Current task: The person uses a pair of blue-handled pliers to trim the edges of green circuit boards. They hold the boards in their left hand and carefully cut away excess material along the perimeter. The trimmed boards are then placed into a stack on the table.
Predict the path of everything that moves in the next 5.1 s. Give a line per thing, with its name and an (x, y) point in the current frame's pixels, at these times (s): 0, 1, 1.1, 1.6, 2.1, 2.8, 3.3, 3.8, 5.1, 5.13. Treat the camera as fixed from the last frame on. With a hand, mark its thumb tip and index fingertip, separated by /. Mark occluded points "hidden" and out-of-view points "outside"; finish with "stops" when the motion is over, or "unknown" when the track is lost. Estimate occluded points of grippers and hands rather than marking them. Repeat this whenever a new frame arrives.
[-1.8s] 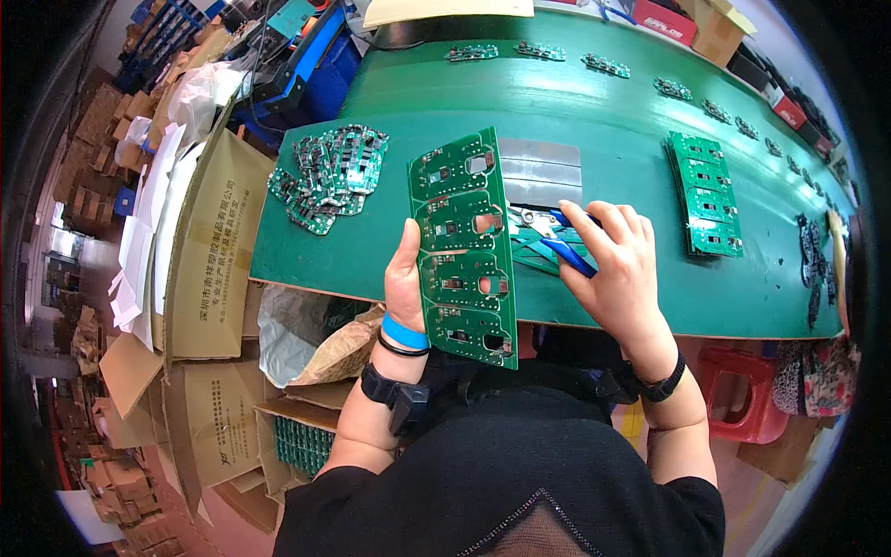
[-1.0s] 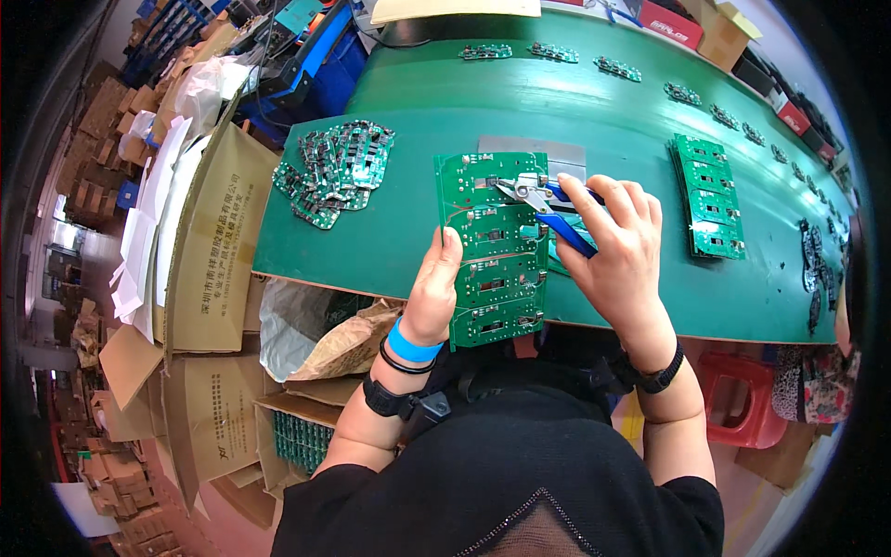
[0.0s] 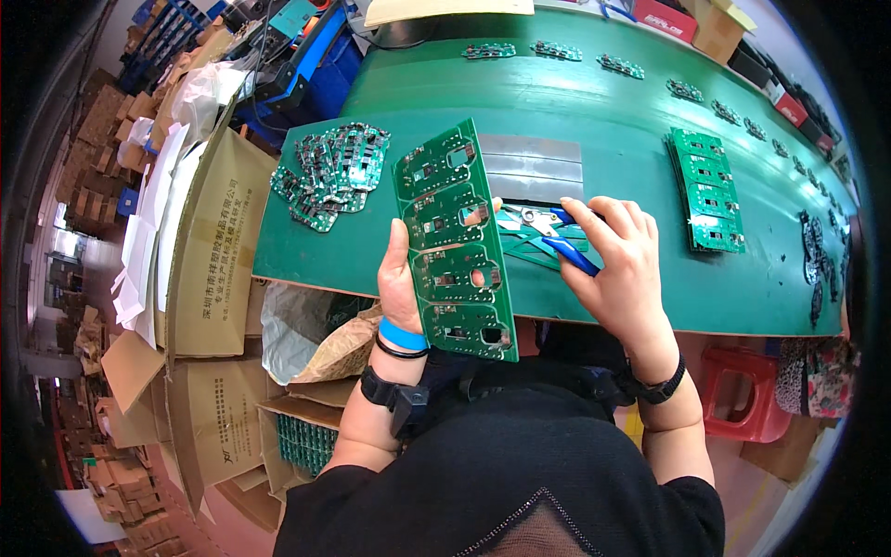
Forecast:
blue-handled pliers: (543, 227) (523, 223) (523, 223) (521, 221) (519, 219) (545, 217) (573, 223) (513, 250) (524, 239) (530, 233)
green four-board circuit panel: (457, 244) (478, 230) (479, 231) (478, 229) (476, 228) (452, 241) (456, 217) (461, 215) (453, 212) (451, 211)
left hand: (391, 212)/(466, 185) (423, 203)/(474, 180) (427, 203)/(475, 182) (422, 201)/(476, 182) (421, 201)/(474, 182) (390, 208)/(465, 183) (384, 190)/(463, 168) (408, 183)/(459, 165) (385, 181)/(449, 164) (383, 183)/(447, 165)
right hand: (574, 256)/(574, 201) (566, 260)/(549, 196) (567, 261)/(550, 195) (562, 260)/(550, 195) (565, 260)/(545, 195) (571, 249)/(566, 198) (588, 258)/(590, 200) (555, 282)/(539, 222) (558, 267)/(544, 214) (561, 264)/(549, 211)

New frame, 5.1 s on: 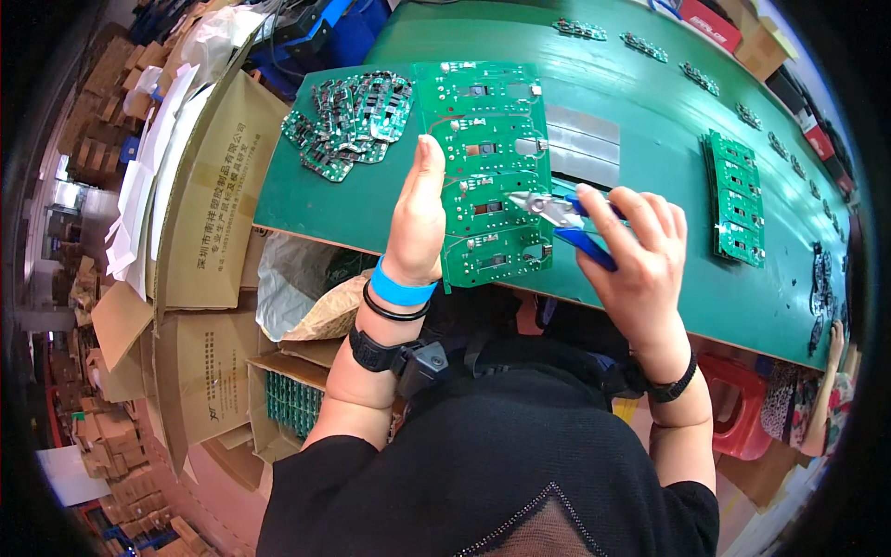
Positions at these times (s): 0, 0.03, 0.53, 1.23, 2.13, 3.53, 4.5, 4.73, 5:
blue-handled pliers: (560, 214) (567, 209) (577, 190) (539, 252) (534, 251) (668, 245) stops
green four-board circuit panel: (486, 174) (483, 173) (482, 198) (479, 158) (475, 156) (504, 209) (564, 79) (561, 104) (567, 105)
left hand: (415, 132)/(485, 123) (413, 133)/(483, 123) (424, 153)/(501, 135) (416, 116)/(485, 105) (416, 114)/(481, 104) (446, 160)/(528, 156) (562, 74)/(571, 51) (564, 95)/(577, 74) (569, 99)/(583, 79)
right hand: (590, 249)/(587, 191) (594, 246)/(593, 189) (596, 228)/(603, 174) (578, 287)/(571, 224) (577, 283)/(566, 227) (668, 274)/(689, 237) (573, 214)/(576, 214) (579, 205)/(574, 201) (577, 203)/(574, 202)

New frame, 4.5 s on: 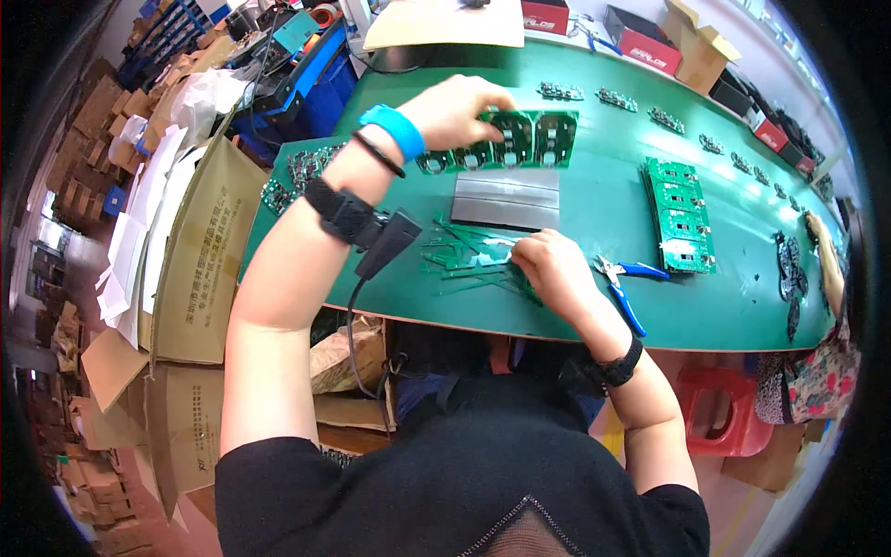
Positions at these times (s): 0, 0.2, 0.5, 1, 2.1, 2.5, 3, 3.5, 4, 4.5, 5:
green four-board circuit panel: (498, 141) (501, 162) (506, 163) (511, 167) (513, 153) (503, 156) (486, 161) (505, 159) (507, 165) hidden hidden
small green circuit board: hidden hidden hidden hidden hidden hidden hidden hidden hidden (482, 126) (527, 81)
small green circuit board: hidden hidden hidden hidden hidden hidden hidden hidden hidden (445, 139) (507, 106)
small green circuit board: hidden hidden hidden hidden hidden hidden hidden hidden hidden (528, 159) (571, 186)
small green circuit board: hidden hidden hidden hidden hidden hidden hidden hidden hidden (557, 173) (601, 218)
thin green edge strip: hidden hidden hidden hidden (501, 204) (518, 200) (509, 244) (512, 248) (512, 248) hidden hidden
left hand: (496, 137)/(504, 114) (503, 154)/(513, 133) (507, 157)/(519, 137) (512, 163)/(524, 144) (536, 140)/(523, 116) (526, 132)/(498, 136) (502, 125)/(492, 144) (495, 130)/(502, 136) (498, 160)/(502, 146) (478, 103)/(465, 101) (519, 70)/(503, 72)
right hand: (519, 259)/(522, 260) (524, 251)/(519, 248) (522, 250)/(519, 248) (520, 253)/(517, 250) (531, 250)/(526, 239) (581, 194)/(586, 186) (579, 250)/(582, 227) (542, 168)/(546, 159) (537, 156)/(542, 137) (527, 143)/(534, 142) (566, 182)/(562, 176)

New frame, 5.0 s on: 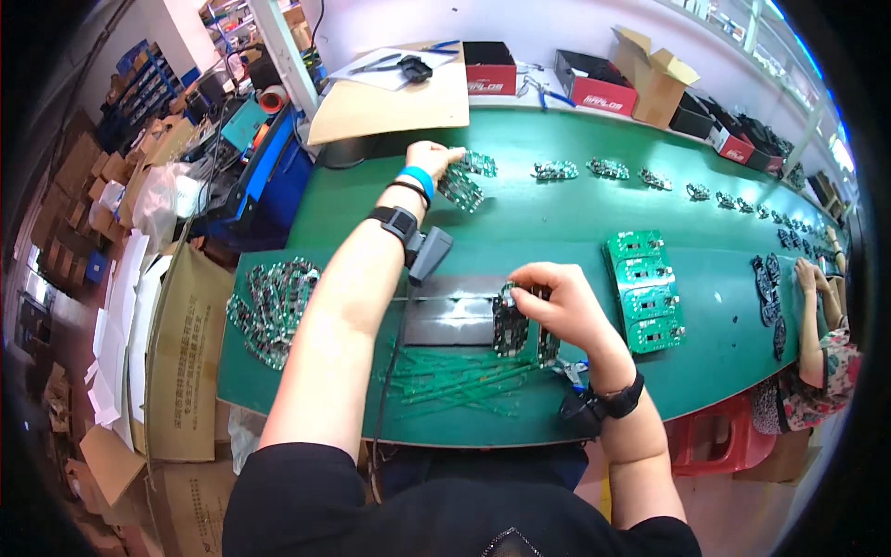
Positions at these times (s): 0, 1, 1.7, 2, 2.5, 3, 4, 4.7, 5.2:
blue-handled pliers: (572, 372) (572, 372) (572, 372) (572, 372) (572, 372) (572, 372) (572, 372) (570, 361) (513, 348)
green four-board circuit panel: (646, 290) (646, 290) (646, 290) (646, 290) (646, 290) (646, 290) (610, 286) (379, 371) (383, 375)
small green circuit board: (476, 164) (512, 184) stops
small green circuit board: (459, 189) hidden (439, 185) stops
small green circuit board: (511, 320) (520, 297) (365, 172) (370, 201) stops
small green circuit board: (548, 338) (556, 324) (562, 350) (562, 350) (511, 314) (263, 285) (273, 310) stops
left hand: (468, 151)/(453, 153) (470, 139)/(476, 156) (349, 171)/(345, 172) (339, 164)/(319, 165) (515, 333)/(514, 288) (273, 287)/(265, 265) (460, 347)/(469, 309) (315, 356)/(369, 327) (329, 354)/(388, 334)
right hand: (515, 293)/(512, 283) (538, 272)/(535, 269) (531, 310)/(527, 286) (523, 297)/(523, 295) (514, 281)/(510, 277) (536, 277)/(529, 270) (603, 350)/(646, 280) (565, 384)/(581, 349) (534, 370)/(532, 332)

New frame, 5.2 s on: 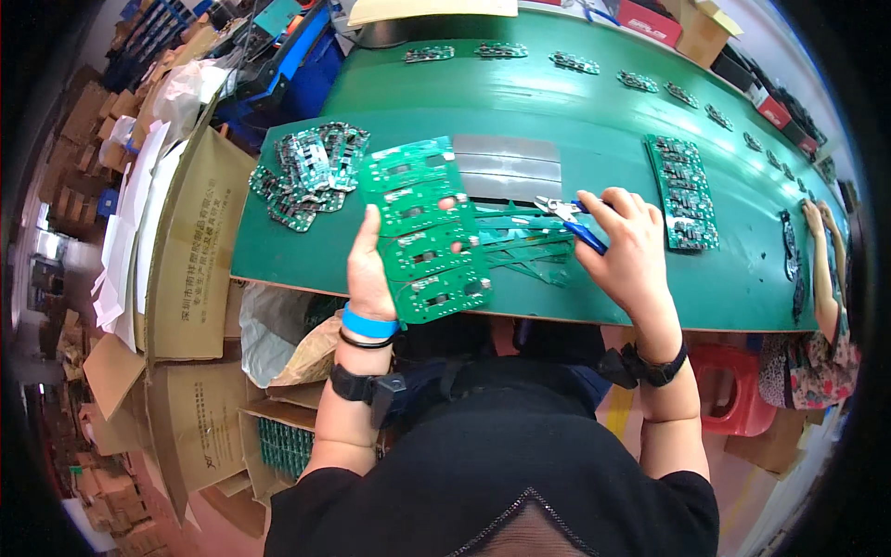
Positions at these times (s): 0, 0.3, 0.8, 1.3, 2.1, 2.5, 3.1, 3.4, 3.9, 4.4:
blue-handled pliers: (564, 213) (523, 198) (516, 199) (518, 201) (518, 199) (530, 223) (547, 219) (504, 229) stops
green four-board circuit panel: (425, 230) (462, 243) (472, 251) (473, 252) (471, 251) (431, 253) (449, 237) (462, 239) stops
left hand: (367, 201)/(435, 182) (408, 210)/(476, 200) (426, 222)/(473, 201) (429, 219)/(476, 200) (421, 220)/(477, 203) (370, 218)/(441, 194) (369, 207)/(457, 192) (391, 203)/(476, 198) (393, 203)/(471, 194) (395, 202)/(470, 190)
right hand: (585, 240)/(586, 197) (547, 230)/(549, 174) (543, 232)/(541, 172) (552, 232)/(540, 173) (549, 230)/(541, 178) (552, 249)/(551, 204) (565, 252)/(569, 195) (533, 260)/(529, 203) stops

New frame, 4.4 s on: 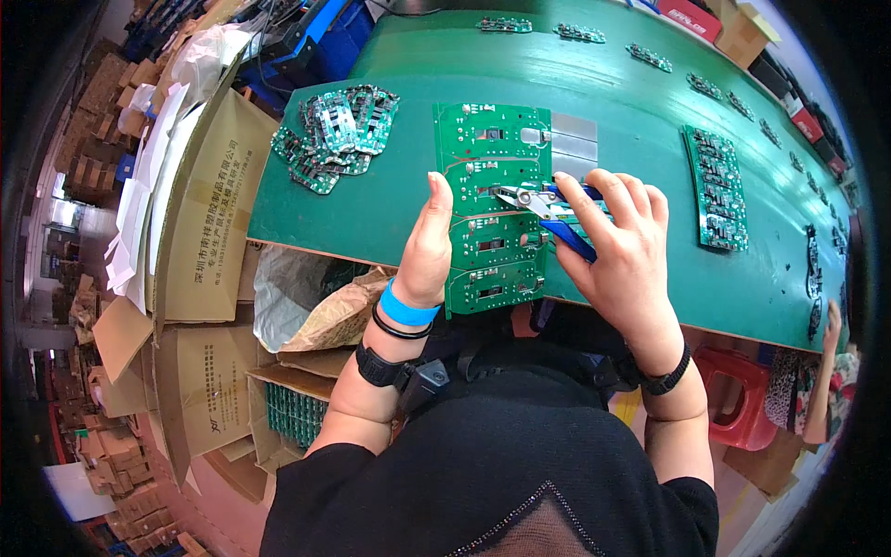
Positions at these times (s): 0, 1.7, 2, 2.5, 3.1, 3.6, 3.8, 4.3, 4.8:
blue-handled pliers: (539, 203) (583, 190) (525, 228) (523, 230) (523, 227) (556, 208) (560, 201) (587, 189) (519, 254)
green four-board circuit panel: (493, 207) (469, 199) (471, 193) (471, 194) (469, 190) (458, 197) (457, 214) (464, 191) (450, 172)
left hand: (425, 167)/(505, 161) (388, 163)/(478, 145) (400, 153)/(483, 141) (401, 150)/(483, 138) (401, 146)/(482, 132) (379, 159)/(465, 145) (391, 175)/(467, 155) (381, 156)/(469, 134) (374, 132)/(464, 117)
right hand: (566, 241)/(565, 179) (591, 230)/(600, 178) (556, 264)/(552, 206) (555, 266)/(546, 208) (557, 261)/(545, 205) (576, 243)/(574, 189) (577, 235)/(581, 185) (594, 219)/(606, 169) (555, 285)/(541, 225)

